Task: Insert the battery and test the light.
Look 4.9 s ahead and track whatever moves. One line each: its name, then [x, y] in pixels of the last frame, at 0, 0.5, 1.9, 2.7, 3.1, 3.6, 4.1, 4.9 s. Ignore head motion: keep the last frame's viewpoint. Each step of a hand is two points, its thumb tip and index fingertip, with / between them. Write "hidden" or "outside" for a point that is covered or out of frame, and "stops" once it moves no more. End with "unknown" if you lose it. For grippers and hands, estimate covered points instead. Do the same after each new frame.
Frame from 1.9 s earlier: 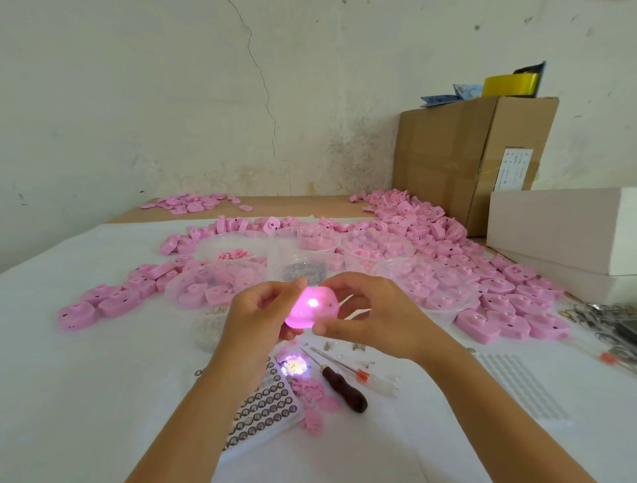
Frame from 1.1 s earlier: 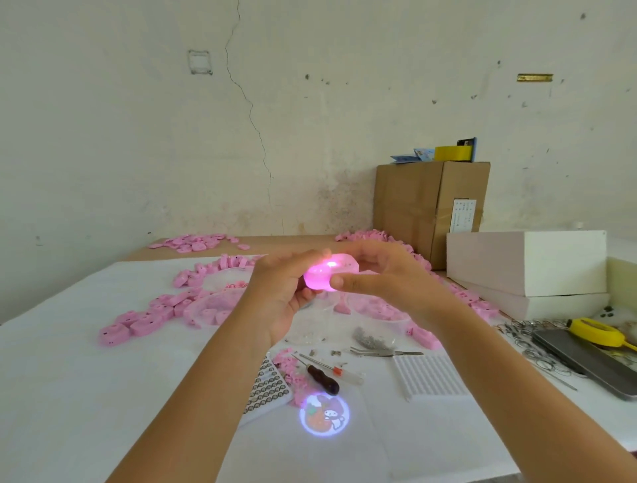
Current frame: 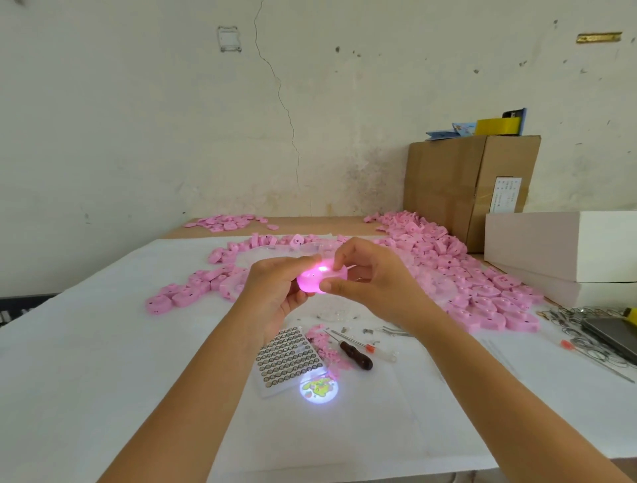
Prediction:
pink toy projector camera: [320, 277] [244, 312] hidden hidden hidden hidden hidden hidden
pink toy projector camera: [159, 304] [159, 304] hidden hidden [274, 278] [348, 300] [335, 300] [318, 290]
left hand: [320, 260]/[318, 263] [234, 294]/[237, 296] [147, 320]/[149, 309] [187, 312]/[176, 301] [299, 291]/[281, 261] [357, 309]/[345, 277] [344, 313]/[332, 287] [328, 305]/[315, 286]
right hand: [317, 285]/[335, 272] [255, 325]/[257, 293] [248, 336]/[245, 343] [282, 325]/[276, 329] [321, 276]/[307, 296] [334, 304]/[340, 292] [333, 316]/[337, 284] [340, 333]/[350, 316]

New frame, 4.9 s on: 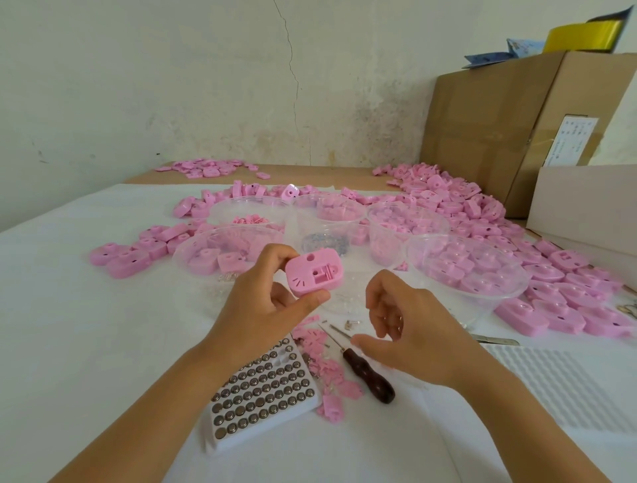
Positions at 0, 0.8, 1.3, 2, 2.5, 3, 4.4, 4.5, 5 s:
pink toy projector camera: [314, 272] [329, 295] [323, 291] [345, 314] [345, 321] [330, 311] [316, 317] [316, 316] [337, 290]
left hand: [330, 300]/[310, 264] [342, 313]/[322, 290] [333, 321]/[330, 279] [353, 322]/[350, 294] [352, 330]/[355, 304] [345, 300]/[338, 297] [314, 302]/[335, 303] [312, 301]/[335, 300] [346, 304]/[349, 274]
right hand: [347, 341]/[364, 316] [356, 330]/[352, 328] [370, 303]/[374, 303] [346, 302]/[359, 300] [347, 309]/[363, 304] [352, 287]/[350, 297] [371, 320]/[372, 316] [370, 318]/[370, 316] [373, 292]/[375, 288]

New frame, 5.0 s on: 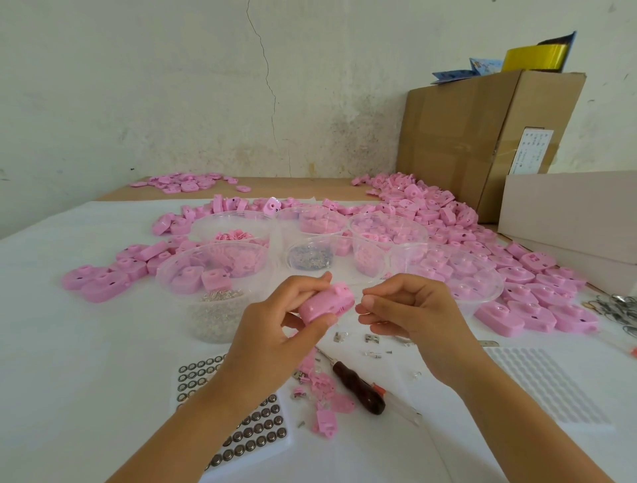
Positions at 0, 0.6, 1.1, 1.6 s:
pink toy projector camera: [326, 304] [344, 317] [345, 321] [350, 330]
left hand: [336, 317]/[338, 288] [338, 325]/[351, 325] [334, 337]/[353, 330] [342, 350]/[346, 348]
right hand: [361, 304]/[363, 300] [357, 311]/[352, 313] [349, 319]/[364, 308] [353, 326]/[351, 301]

